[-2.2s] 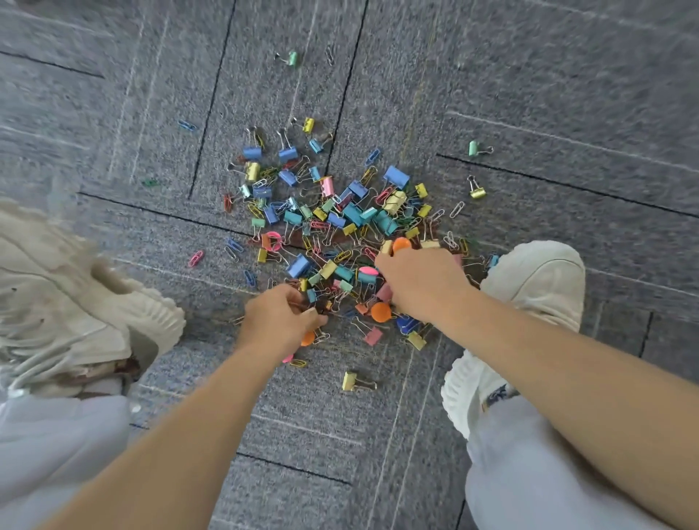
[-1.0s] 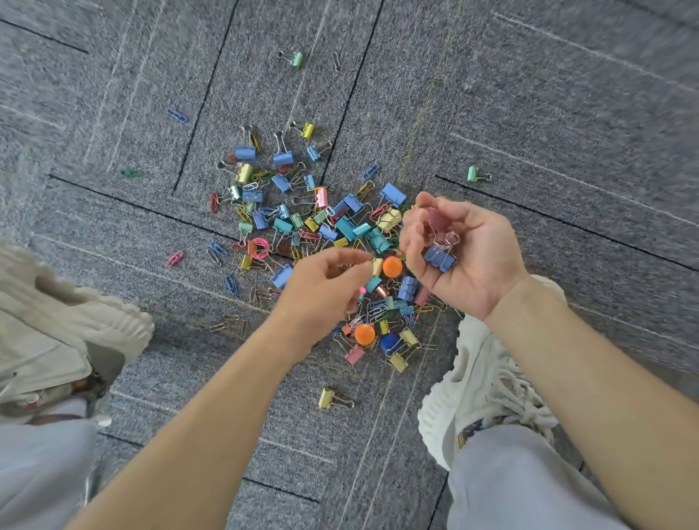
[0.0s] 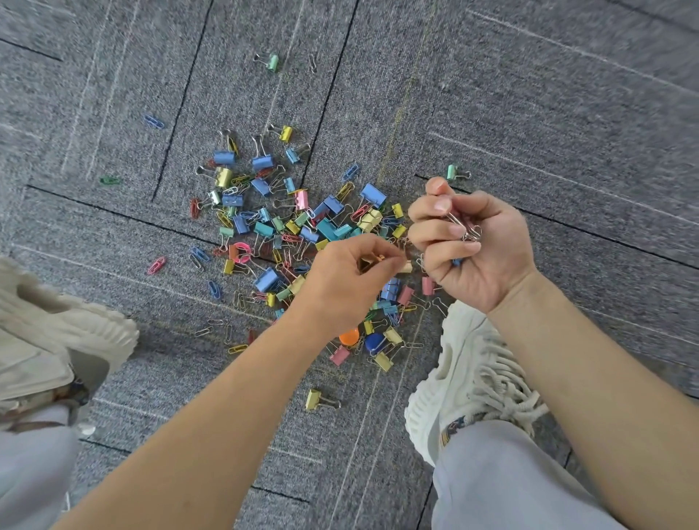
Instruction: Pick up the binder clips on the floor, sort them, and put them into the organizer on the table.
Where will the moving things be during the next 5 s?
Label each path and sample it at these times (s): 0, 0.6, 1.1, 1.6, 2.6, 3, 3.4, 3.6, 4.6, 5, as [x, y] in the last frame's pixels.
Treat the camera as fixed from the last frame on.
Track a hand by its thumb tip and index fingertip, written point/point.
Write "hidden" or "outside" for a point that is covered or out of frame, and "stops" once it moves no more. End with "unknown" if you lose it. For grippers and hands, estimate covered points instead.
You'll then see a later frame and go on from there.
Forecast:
bunch of colored binder clips: [463, 236] [462, 238] [458, 236] [451, 237] [438, 241] [446, 239] [414, 249] [412, 248] [406, 247] [394, 244]
blue binder clip: [266, 280] [266, 280] [266, 280] [266, 280] [320, 264] [324, 260] [337, 276] [334, 270] hidden hidden
large yellow binder clip: [370, 220] [370, 220] [370, 220] [370, 220] [416, 206] [431, 218] [405, 237] [405, 238] [403, 243] hidden
left hand: [407, 258]/[409, 254] [382, 255]/[382, 263] [293, 245]/[290, 255] [242, 237]/[241, 233] [322, 278]/[314, 273] [327, 276]/[316, 271] [347, 295]/[325, 281] [343, 297]/[326, 269] [330, 255]/[316, 244] [314, 268]/[298, 271]
right hand: [429, 210]/[420, 196] [440, 212]/[430, 196] [444, 219]/[437, 201] [387, 218]/[392, 227] [419, 216]/[409, 219] [435, 216]/[438, 210] [385, 226]/[399, 223] [348, 236]/[365, 228] [389, 222]/[384, 217] [343, 238]/[333, 230]

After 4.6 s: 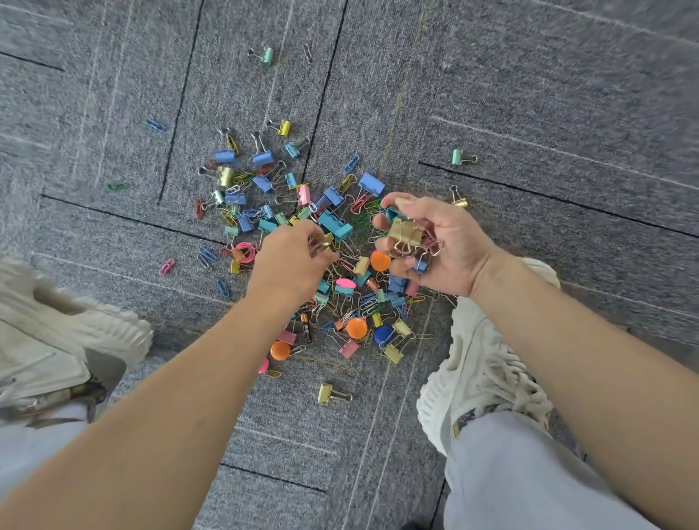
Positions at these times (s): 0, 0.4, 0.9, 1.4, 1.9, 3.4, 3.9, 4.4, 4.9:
bunch of colored binder clips: [408, 238] [398, 235] [388, 232] [392, 233] [418, 169] [443, 221] [485, 225] [499, 215] [490, 214]
large blue binder clip: [371, 184] [371, 184] [371, 184] [371, 184] [371, 184] [432, 197] [471, 206] [426, 238] [426, 238]
left hand: [335, 249]/[320, 239] [319, 263]/[303, 266] [305, 220]/[319, 229] [343, 229]/[321, 217] [309, 172]/[315, 155] [392, 237]/[377, 229] [431, 275]/[415, 276] [482, 305]/[466, 286] [438, 309]/[432, 286]
right hand: [390, 213]/[385, 209] [346, 231]/[336, 223] [388, 234]/[379, 228] [383, 233]/[390, 225] [398, 165]/[382, 168] [421, 221]/[438, 191] [470, 233]/[480, 197] [491, 234]/[486, 224] [466, 233]/[480, 214]

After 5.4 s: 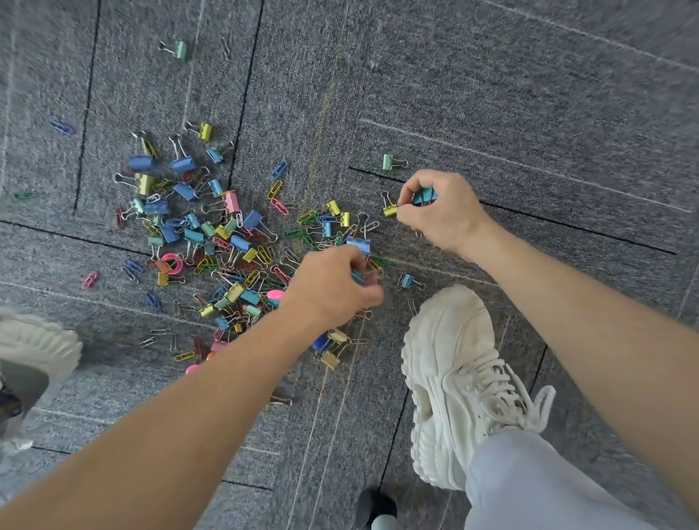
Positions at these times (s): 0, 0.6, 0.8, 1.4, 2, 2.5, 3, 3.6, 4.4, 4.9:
bunch of colored binder clips: [423, 197] outside hidden hidden hidden hidden hidden hidden hidden hidden
bunch of blue and teal binder clips: [358, 275] [121, 123] hidden hidden hidden hidden hidden hidden hidden hidden
left hand: [380, 287]/[366, 280] [172, 153]/[137, 132] unknown
right hand: [396, 213]/[401, 211] [207, 87]/[254, 16] unknown

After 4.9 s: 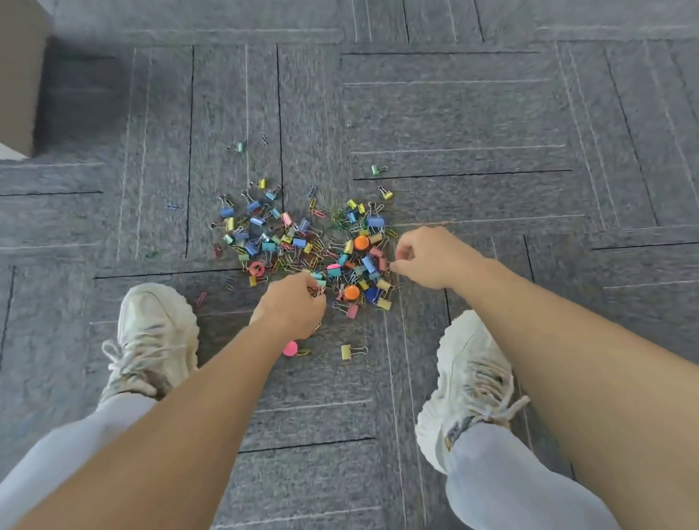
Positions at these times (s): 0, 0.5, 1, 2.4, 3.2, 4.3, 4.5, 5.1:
blue binder clip: [369, 264] [364, 269] [404, 233] hidden [412, 266] [409, 244] [408, 235] [411, 241]
round pink magnet: [333, 267] [334, 272] [305, 257] hidden hidden [294, 260] stops
left hand: [322, 291]/[316, 280] [335, 270]/[334, 263] [310, 258]/[311, 248] [344, 263]/[332, 267] [346, 245]/[333, 249] [342, 248]/[350, 236] [339, 230]/[349, 217] [354, 235]/[347, 237]
right hand: [390, 262]/[398, 262] [373, 271]/[359, 256] [397, 250]/[401, 235] [393, 241]/[407, 234] [396, 248]/[388, 242] [402, 234]/[397, 226] [410, 220]/[407, 220] [405, 231]/[393, 215]

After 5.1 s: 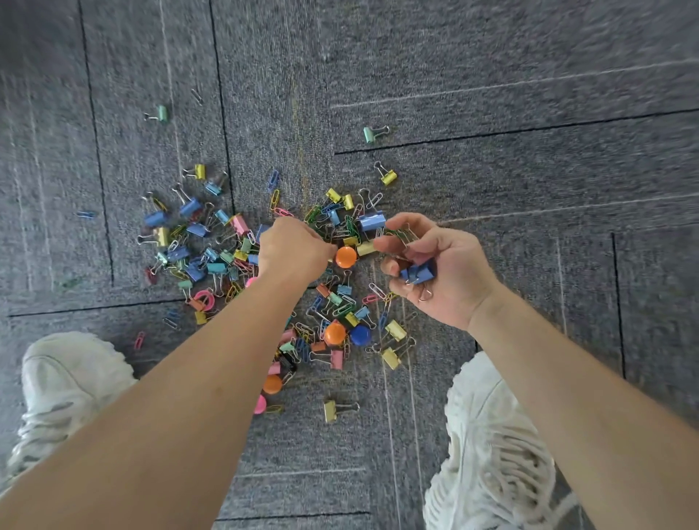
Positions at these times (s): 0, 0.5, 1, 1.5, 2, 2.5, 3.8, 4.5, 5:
large blue binder clip: [372, 222] [372, 222] [372, 222] [352, 257] [329, 296] [303, 340] hidden hidden hidden
blue binder clip: [418, 273] [427, 276] [436, 278] [445, 280] [438, 312] [430, 346] [451, 392] hidden hidden
yellow binder clip: [391, 358] [391, 358] [391, 358] [391, 358] [391, 358] [391, 358] [434, 372] hidden hidden
pale yellow binder clip: [395, 330] [395, 330] [395, 330] [395, 330] [395, 330] [395, 330] [395, 330] [386, 329] [367, 334]
left hand: [338, 245]/[326, 248] [325, 256]/[323, 266] [316, 252]/[332, 251] [388, 192]/[354, 203] [358, 213]/[354, 225] [308, 330]/[320, 302] [342, 346]/[345, 357] [352, 415]/[334, 390] [324, 371]/[321, 366]
right hand: [409, 256]/[388, 230] [370, 245]/[376, 246] [382, 266]/[394, 259] [428, 259]/[430, 250] [385, 273]/[404, 281] [401, 289]/[403, 323] [421, 354]/[416, 361] [375, 340]/[374, 335] [396, 336]/[384, 317]

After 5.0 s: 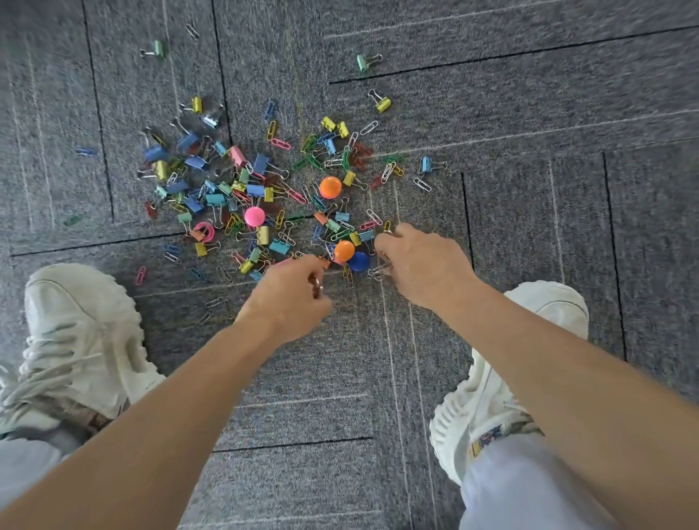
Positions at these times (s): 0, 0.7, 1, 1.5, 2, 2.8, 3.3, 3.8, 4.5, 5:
large blue binder clip: hidden [215, 281] [210, 278] [203, 274] hidden hidden [207, 306] hidden hidden hidden
yellow binder clip: hidden [225, 260] [212, 258] [207, 255] hidden hidden [227, 287] [235, 295] [247, 305] hidden
yellow binder clip: hidden [347, 274] hidden hidden hidden hidden [299, 237] hidden hidden hidden
pale yellow binder clip: [366, 258] [341, 262] hidden hidden hidden hidden hidden hidden hidden hidden
teal binder clip: [280, 247] [280, 247] [280, 247] [285, 227] [291, 206] [292, 212] [284, 225] hidden hidden hidden
left hand: [324, 294]/[321, 287] [226, 257]/[215, 253] [216, 252]/[207, 248] [209, 253]/[202, 242] [259, 243]/[246, 245] [236, 259]/[230, 263] [225, 275]/[229, 259] [254, 263]/[237, 284] [242, 286]/[246, 281] [253, 260]/[241, 277]
right hand: [394, 260]/[381, 242] [329, 262]/[317, 258] [278, 241]/[274, 247] [273, 250]/[283, 225] [283, 201]/[294, 207] [286, 203]/[295, 213] [279, 220]/[264, 223] [243, 238]/[262, 228] [268, 239]/[287, 233] [268, 234]/[288, 231]

